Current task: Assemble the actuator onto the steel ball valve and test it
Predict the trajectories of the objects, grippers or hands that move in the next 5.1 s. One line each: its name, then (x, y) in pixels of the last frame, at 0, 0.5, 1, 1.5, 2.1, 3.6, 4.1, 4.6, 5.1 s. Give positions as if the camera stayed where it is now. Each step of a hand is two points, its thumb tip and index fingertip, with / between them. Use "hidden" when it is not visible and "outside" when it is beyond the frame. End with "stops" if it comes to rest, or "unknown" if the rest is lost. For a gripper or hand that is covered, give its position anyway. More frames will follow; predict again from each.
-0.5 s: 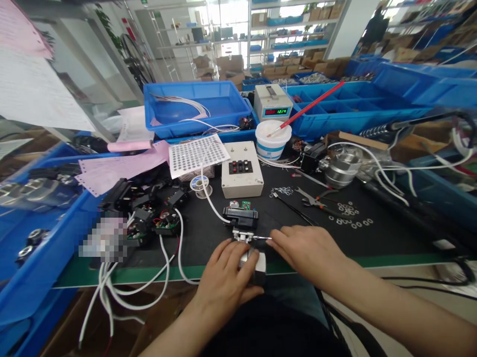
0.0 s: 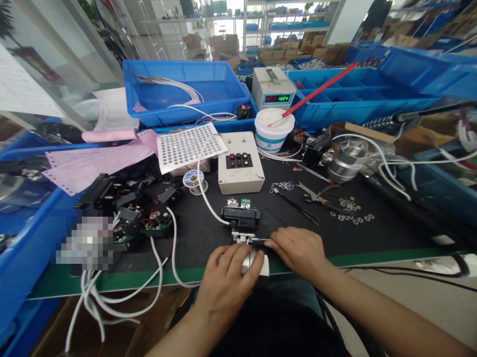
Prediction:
steel ball valve with black actuator: (243, 236) (238, 250) (237, 247) (235, 228) (234, 246) hidden hidden hidden (242, 222)
silver open-end wrench: (262, 240) (284, 252) (262, 239) (253, 231) (278, 211) (276, 189) stops
left hand: (250, 270)/(262, 256) (253, 284)/(243, 260) (256, 315)/(232, 269) (273, 281)/(263, 282) (194, 230)/(195, 216) (177, 83)/(187, 80) (221, 107)/(227, 111) (206, 112)/(212, 113) (216, 115)/(222, 119)
right hand: (268, 241)/(274, 243) (282, 262)/(278, 280) (269, 240)/(279, 243) (257, 233)/(270, 236) (280, 220)/(274, 207) unknown

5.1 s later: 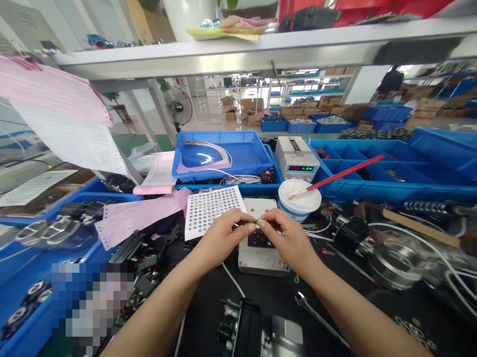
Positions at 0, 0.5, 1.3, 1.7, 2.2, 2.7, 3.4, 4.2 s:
left hand: (253, 223)/(257, 224) (258, 217)/(259, 220) (255, 223)/(255, 223) (257, 224)/(257, 224) (264, 222)/(266, 224) (264, 223)/(265, 225) (271, 222)/(271, 227) (237, 251)/(241, 237)
right hand: (259, 223)/(259, 227) (265, 218)/(262, 222) (259, 243)/(257, 231) (265, 241)/(263, 227) (272, 242)/(269, 226) (269, 243)/(267, 231) (277, 244)/(274, 231) (273, 354)/(278, 284)

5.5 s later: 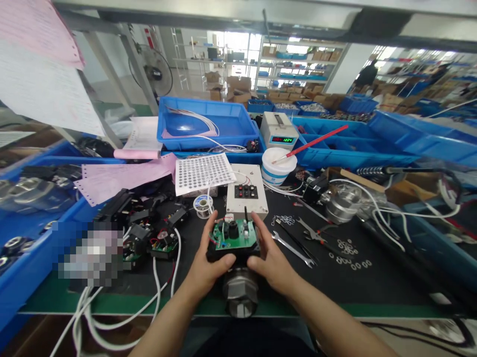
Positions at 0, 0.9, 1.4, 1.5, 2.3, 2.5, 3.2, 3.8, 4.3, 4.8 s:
steel ball valve with black actuator: (238, 263) (244, 256) (244, 253) (244, 253) (246, 259) (247, 260) (248, 255) (244, 260) (240, 260) (241, 256)
left hand: (233, 253)/(216, 215) (233, 244)/(216, 215) (235, 239)/(219, 213) (235, 239)/(219, 213) (233, 245)/(217, 215) (236, 245)/(219, 215) (242, 249)/(222, 215) (233, 250)/(222, 216) (247, 237)/(241, 233) (249, 233)/(237, 232)
right hand: (259, 255)/(253, 214) (238, 173)/(238, 173) (236, 173)/(238, 172) (235, 172)/(237, 170) (247, 169)/(246, 169) (237, 218)/(239, 216) (236, 226)/(236, 228) (246, 256)/(252, 210) stops

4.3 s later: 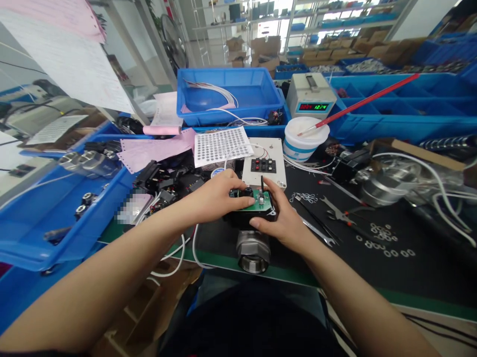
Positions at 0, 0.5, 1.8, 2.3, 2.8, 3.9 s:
left hand: (255, 201)/(250, 198) (258, 198)/(246, 197) (253, 193)/(251, 196) (255, 195)/(247, 193) (257, 196)/(247, 195) (261, 194)/(246, 196)
right hand: (250, 221)/(264, 179) (251, 219)/(264, 180) (251, 217)/(260, 179) (253, 213)/(260, 177) stops

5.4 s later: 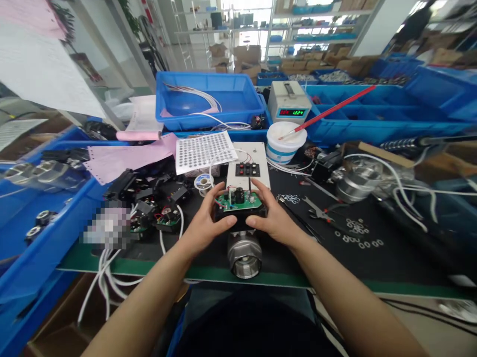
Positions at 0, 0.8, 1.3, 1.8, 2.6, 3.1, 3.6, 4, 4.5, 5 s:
steel ball valve with black actuator: (242, 230) (233, 228) (228, 230) (229, 228) (229, 229) (229, 230) (229, 230) (230, 229) (226, 233) (226, 239)
clear pen with red end: (322, 189) (306, 184) (262, 296) (254, 296) (250, 295) (247, 296) (248, 297) (301, 244) (289, 211) (289, 211)
left hand: (234, 217)/(223, 186) (220, 215)/(216, 190) (219, 212)/(215, 193) (221, 209)/(215, 192) (222, 211)/(215, 193) (222, 211)/(215, 194) (222, 212)/(215, 194) (224, 212)/(215, 192) (221, 220)/(213, 192) (221, 197)/(221, 204)
right hand: (250, 219)/(251, 180) (316, 193)/(307, 184) (268, 276)/(255, 251) (243, 266)/(239, 265) (242, 264)/(238, 264) (242, 265)/(238, 265) (242, 265)/(238, 265) (291, 217)/(284, 209) (266, 203)/(266, 177) (230, 225)/(242, 187)

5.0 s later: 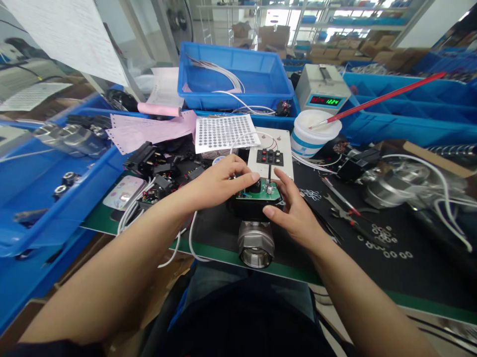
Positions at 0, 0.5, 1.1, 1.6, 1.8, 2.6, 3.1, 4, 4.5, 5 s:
left hand: (258, 175)/(252, 184) (264, 190)/(256, 187) (266, 188)/(254, 187) (267, 186)/(255, 186) (269, 181)/(255, 186) (268, 189)/(257, 188) stops

